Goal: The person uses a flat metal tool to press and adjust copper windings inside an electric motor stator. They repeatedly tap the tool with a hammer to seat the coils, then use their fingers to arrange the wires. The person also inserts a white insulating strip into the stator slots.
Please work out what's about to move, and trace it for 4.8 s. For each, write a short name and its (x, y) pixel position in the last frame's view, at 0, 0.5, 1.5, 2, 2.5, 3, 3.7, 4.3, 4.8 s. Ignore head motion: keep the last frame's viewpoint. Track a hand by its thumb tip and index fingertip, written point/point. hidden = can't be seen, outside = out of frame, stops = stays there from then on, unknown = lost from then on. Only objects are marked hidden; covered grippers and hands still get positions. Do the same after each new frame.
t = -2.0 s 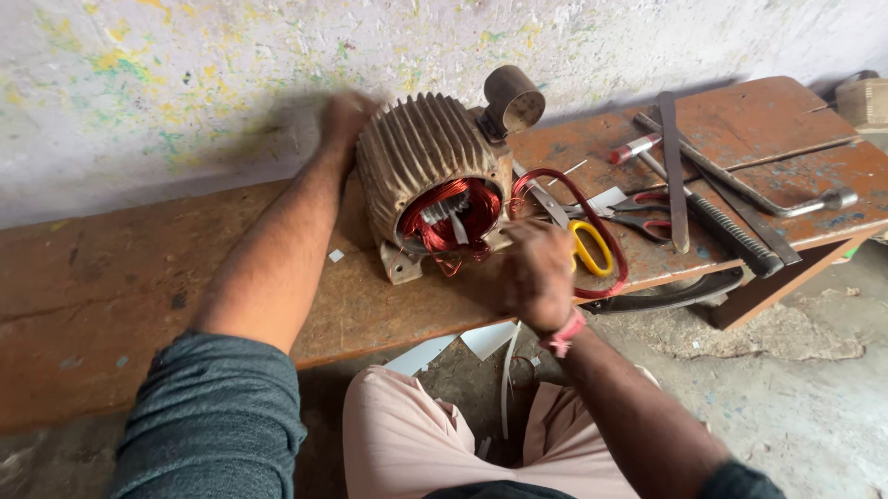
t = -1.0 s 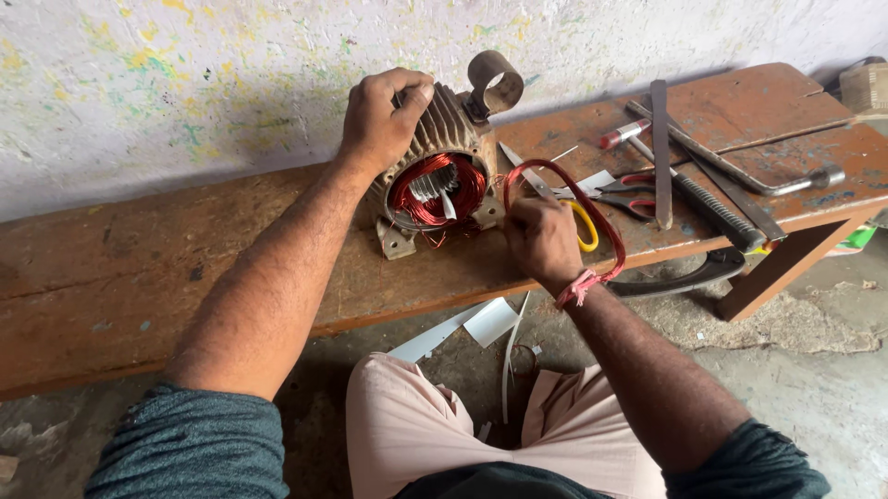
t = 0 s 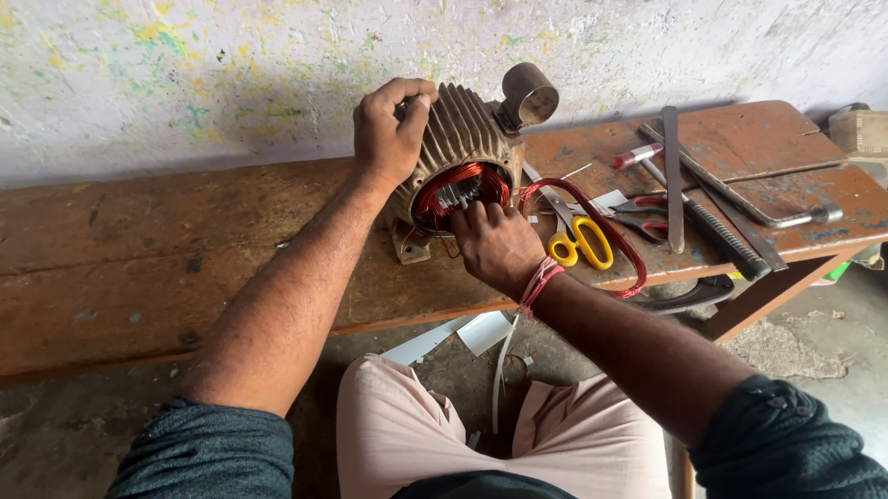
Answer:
white insulating strip: (463, 205) (463, 207) (594, 216) (496, 211) (466, 211) (465, 207) stops
left hand: (421, 98)/(431, 91) (416, 96)/(427, 91) (567, 241)/(552, 211) (518, 261)/(516, 240) (507, 275)/(514, 261) (509, 274)/(520, 250) (513, 280)/(521, 264) stops
right hand: (466, 233)/(468, 218) (461, 231)/(482, 239) (621, 242)/(628, 248) (519, 228)/(513, 221) (487, 253)/(466, 222) (490, 238)/(471, 215) (499, 243)/(474, 212) (488, 249)/(469, 218) (499, 218)/(485, 205)

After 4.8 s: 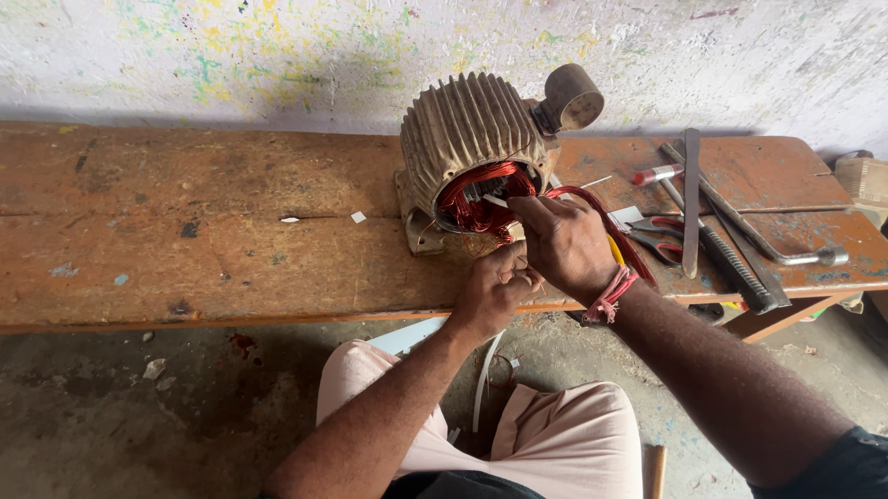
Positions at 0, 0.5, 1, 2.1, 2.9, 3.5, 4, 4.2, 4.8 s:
left hand: (530, 283)/(544, 264) (540, 282)/(542, 269) (537, 284)/(544, 267) (532, 288)/(538, 274) (504, 298)/(511, 271) (529, 127)/(528, 101) (526, 127)/(525, 109) (527, 126)/(530, 107) (437, 80)/(442, 85)
right hand: (529, 219)/(517, 204) (512, 259)/(503, 224) (511, 247)/(496, 218) (510, 248)/(497, 216) (499, 249)/(494, 206) (502, 240)/(495, 202) (504, 247)/(497, 206) (500, 245)/(495, 203) (507, 250)/(500, 205)

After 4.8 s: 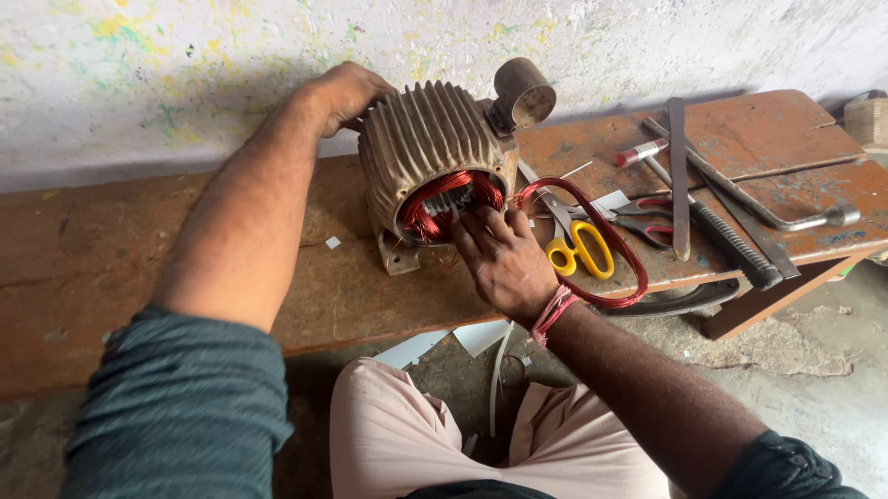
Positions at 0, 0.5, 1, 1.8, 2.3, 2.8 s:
left hand: (389, 99)/(396, 103) (399, 120)/(394, 131) (336, 32)/(334, 40) (448, 274)/(440, 245) (453, 273)/(440, 255) (445, 259)/(443, 248)

